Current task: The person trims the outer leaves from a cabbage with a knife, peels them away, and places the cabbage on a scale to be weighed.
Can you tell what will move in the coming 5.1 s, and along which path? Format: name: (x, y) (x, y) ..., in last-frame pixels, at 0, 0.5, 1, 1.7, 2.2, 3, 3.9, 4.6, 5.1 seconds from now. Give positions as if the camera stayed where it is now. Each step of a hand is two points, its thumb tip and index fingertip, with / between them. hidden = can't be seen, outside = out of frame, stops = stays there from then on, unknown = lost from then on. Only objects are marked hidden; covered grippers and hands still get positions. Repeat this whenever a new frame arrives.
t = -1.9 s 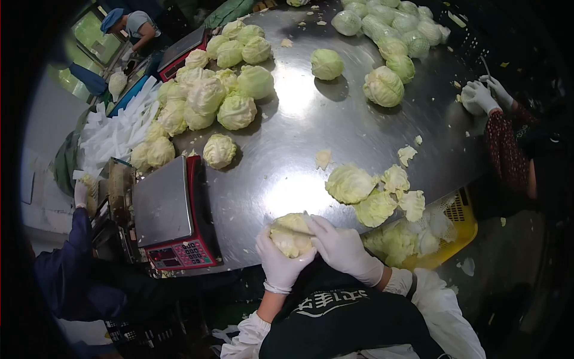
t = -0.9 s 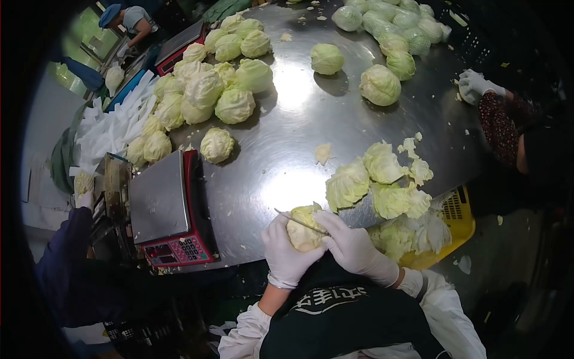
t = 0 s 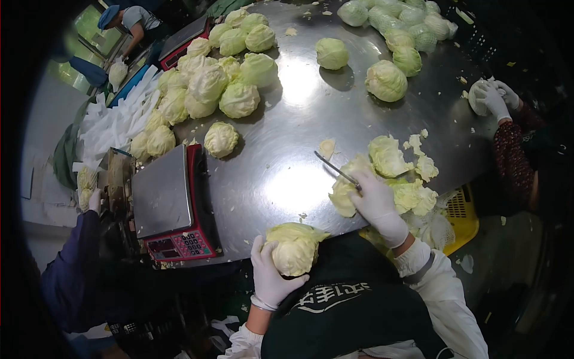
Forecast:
pale cabbage: (293, 250) (294, 252) (307, 242) (311, 224) (256, 142) (246, 133) stops
green cabbage: hidden hidden hidden (509, 113) (509, 113) (509, 113) (315, 234) (331, 209) (344, 221)
knife: (339, 171) (320, 195) (340, 213) (328, 199) (366, 169) (386, 132) (327, 229) (326, 214) (352, 177)
outer cabbage leaf: (352, 182) (419, 157) stops
outer cabbage leaf: (303, 232) (325, 224) (398, 205) stops
left hand: (308, 276)/(278, 240) (301, 275)/(276, 236) (302, 261)/(291, 218) (289, 219)/(319, 209) (269, 150)/(235, 135) (286, 161)/(268, 142) (310, 251)/(280, 212) (320, 219)/(291, 198) (321, 231)/(289, 207)
right hand: (346, 194)/(355, 183) (337, 205)/(342, 203) (337, 229)/(336, 203) (336, 226)/(339, 209) (376, 198)/(378, 174) (382, 135)/(382, 129) (335, 250)/(336, 237) (344, 242)/(349, 227) (356, 201)/(354, 199)

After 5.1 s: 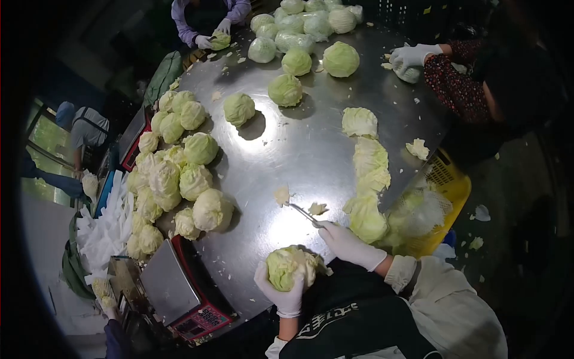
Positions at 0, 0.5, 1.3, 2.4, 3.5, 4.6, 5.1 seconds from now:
green cabbage: (291, 268) (275, 282) (237, 316) (276, 279) (278, 280) (269, 293) (270, 282)
knife: (307, 215) (289, 268) (276, 269) (285, 273) (279, 261) (292, 268) (278, 269)
outer cabbage leaf: hidden hidden (274, 288) (343, 208) stops
left hand: (299, 272)/(265, 263) (292, 287)/(254, 276) (249, 316)/(247, 302) (302, 277)/(262, 269) (296, 272)/(263, 271) (289, 286)/(251, 278) (289, 275)/(259, 269)
right hand: (318, 235)/(319, 232) (310, 277)/(300, 255) (302, 270)/(292, 259) (313, 281)/(301, 258) (306, 267)/(293, 245) (298, 281)/(288, 258) (304, 272)/(289, 253)

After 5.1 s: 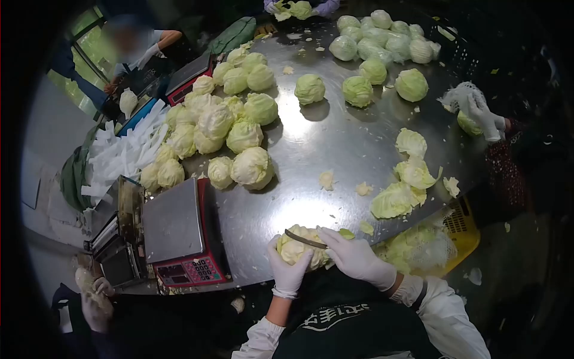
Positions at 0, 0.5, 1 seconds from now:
green cabbage: (301, 248) (314, 247) (291, 268)
knife: (307, 241) (312, 206) (348, 221)
outer cabbage leaf: hidden (322, 223) (357, 196)
left hand: (312, 251)/(284, 236) (321, 260)/(293, 239) (302, 271)/(270, 249)
right hand: (330, 252)/(323, 230) (329, 215)/(329, 212) (350, 232)/(355, 204)

